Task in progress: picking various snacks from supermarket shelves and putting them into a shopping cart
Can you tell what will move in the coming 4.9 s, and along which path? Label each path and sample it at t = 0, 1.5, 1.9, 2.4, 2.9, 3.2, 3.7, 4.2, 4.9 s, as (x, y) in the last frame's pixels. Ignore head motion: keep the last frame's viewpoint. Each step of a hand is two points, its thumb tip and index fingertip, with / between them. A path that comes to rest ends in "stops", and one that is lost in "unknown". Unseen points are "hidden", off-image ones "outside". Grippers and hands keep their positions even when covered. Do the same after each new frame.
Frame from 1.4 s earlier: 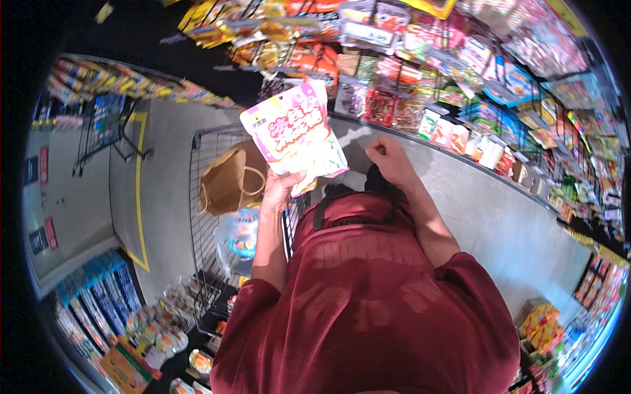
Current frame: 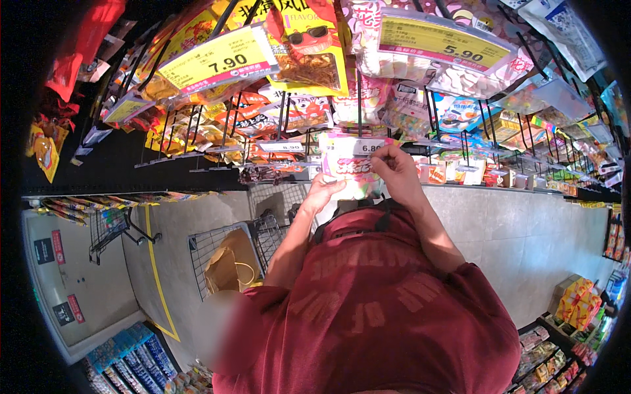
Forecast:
pink and white marshmallow bag: (352, 165) (353, 147) (355, 154) (352, 158) (353, 155) (353, 156) (353, 141) (357, 112) (350, 115)
left hand: (345, 183)/(347, 174) (338, 170)/(340, 162) (344, 174)/(343, 172) (343, 176)/(345, 165) (344, 176)/(348, 168) (342, 177)/(346, 169) (343, 164)/(344, 156) (346, 135)/(348, 131) (331, 133)/(327, 135)

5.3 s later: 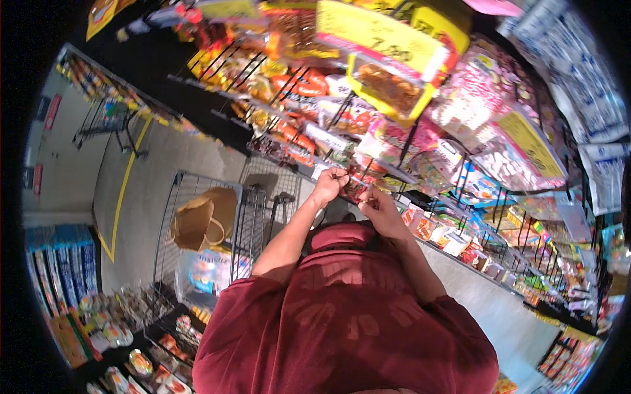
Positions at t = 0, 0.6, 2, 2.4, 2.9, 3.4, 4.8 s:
blue fried-egg candy bag: (205, 271) (205, 271) (205, 271) (205, 271) (205, 271) (205, 271) (263, 296)
wire shopping cart: (209, 251) (187, 258) (206, 277) (234, 285) (259, 292) (283, 314) (284, 307)
left hand: (346, 177)/(345, 173) (245, 256)/(239, 252) (258, 255)/(253, 258) (277, 262)/(270, 266) (310, 268)/(301, 271) (337, 276)/(328, 275) (266, 310)/(249, 312)
right hand: (361, 206)/(361, 201) (291, 238)/(294, 230) (293, 281)/(290, 271) (325, 286)/(320, 276) (335, 296)/(329, 285) (359, 323)/(357, 313) (380, 331)/(381, 323)

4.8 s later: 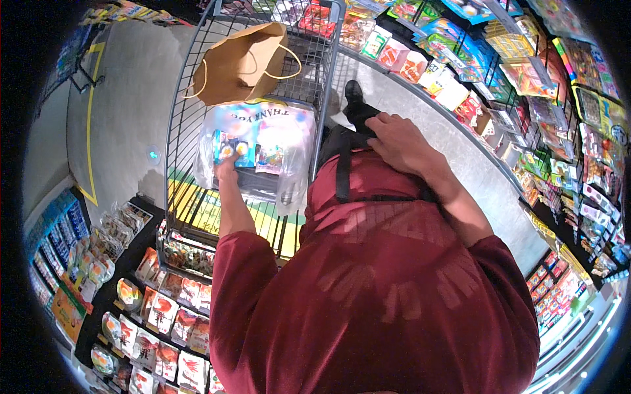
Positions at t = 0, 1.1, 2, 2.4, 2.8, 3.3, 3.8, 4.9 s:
blue fried-egg candy bag: (235, 141) (234, 176) (230, 100) (309, 61) (320, 50) (314, 44) (341, 74) (330, 72)
left hand: (234, 151)/(217, 162) (226, 199)/(200, 215) (234, 149)/(243, 127) (286, 112)/(298, 88) (317, 108)/(317, 69) (332, 77)/(334, 52) (328, 104)/(329, 84) (309, 131)/(308, 96)
right hand: (372, 141)/(374, 128) (345, 119)/(341, 104) (360, 125)/(360, 111) (376, 122)/(379, 109) (385, 102)/(387, 88) (406, 81)/(407, 71) unknown

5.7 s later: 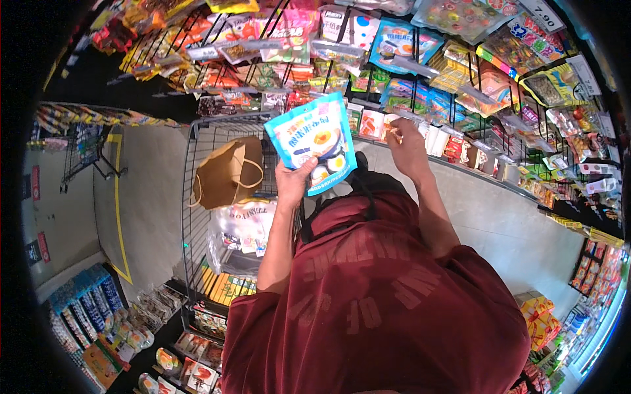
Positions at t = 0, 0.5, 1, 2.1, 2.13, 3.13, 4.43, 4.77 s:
blue fried-egg candy bag: (313, 144) (363, 108) (389, 99) (390, 88) (390, 86) (393, 59) (400, 56) (400, 56)
left hand: (316, 159)/(311, 150) (357, 119)/(353, 111) (381, 105)/(376, 95) (384, 97)/(383, 88) (384, 95)/(383, 87) (385, 63)/(380, 62) (248, 176)/(247, 174) (230, 247)/(228, 248)
right hand: (389, 136)/(394, 127) (419, 92)/(424, 86) (419, 99)/(419, 94) (420, 99)/(418, 94) (420, 99)/(418, 94) (421, 101)/(418, 94) (357, 134)/(357, 132) (334, 172)/(332, 166)

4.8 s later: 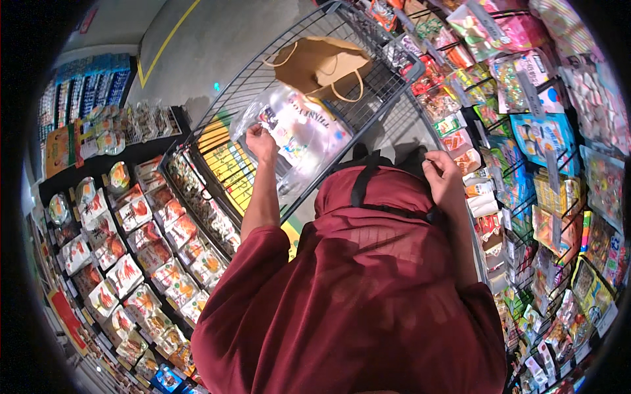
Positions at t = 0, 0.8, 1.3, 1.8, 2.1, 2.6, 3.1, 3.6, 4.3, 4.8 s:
white polka-dot candy bag: (299, 141) (297, 135) (292, 134) (272, 136) (244, 149) (161, 118) (357, 54) (463, 86) (484, 100) (478, 99)
left hand: (264, 127)/(262, 125) (306, 150)/(290, 135) (303, 160)/(302, 150) (270, 151)/(263, 137) (240, 162)/(233, 150) (169, 142)/(174, 119) (328, 77)/(337, 59) (441, 96)/(441, 86) (462, 106)/(464, 91) (455, 106)/(459, 94)
right hand: (426, 164)/(428, 156) (400, 188)/(405, 180) (389, 183)/(394, 175) (383, 176)/(387, 167) (382, 175)/(387, 168) (379, 173)/(385, 166) (409, 186)/(415, 180) (481, 154)/(494, 146) (512, 131)/(524, 118) (512, 130)/(522, 116)

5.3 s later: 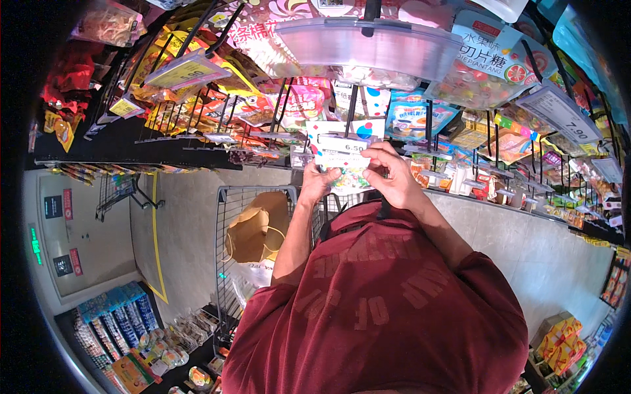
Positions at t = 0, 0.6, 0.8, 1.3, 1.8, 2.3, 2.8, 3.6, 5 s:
white polka-dot candy bag: (344, 154) (350, 147) (353, 132) (354, 112) (354, 111) (354, 111) (354, 111) (354, 111) hidden
wire shopping cart: (254, 256) (254, 256) (254, 256) (254, 256) (254, 256) (254, 256) (261, 292) (303, 337) (418, 333)
left hand: (342, 170)/(337, 158) (345, 162)/(341, 151) (346, 150)/(343, 139) (349, 128)/(343, 117) (345, 134)/(341, 134) (304, 228)/(299, 228) (308, 296)/(305, 298) (329, 299)/(328, 301) (415, 304)/(409, 306)
right hand: (367, 174)/(362, 157) (368, 173)/(364, 156) (369, 174)/(366, 155) (370, 177)/(365, 155) (375, 171)/(368, 153) (365, 195)/(361, 183) (361, 232)/(353, 220) (418, 280)/(411, 269) (482, 291)/(478, 283)

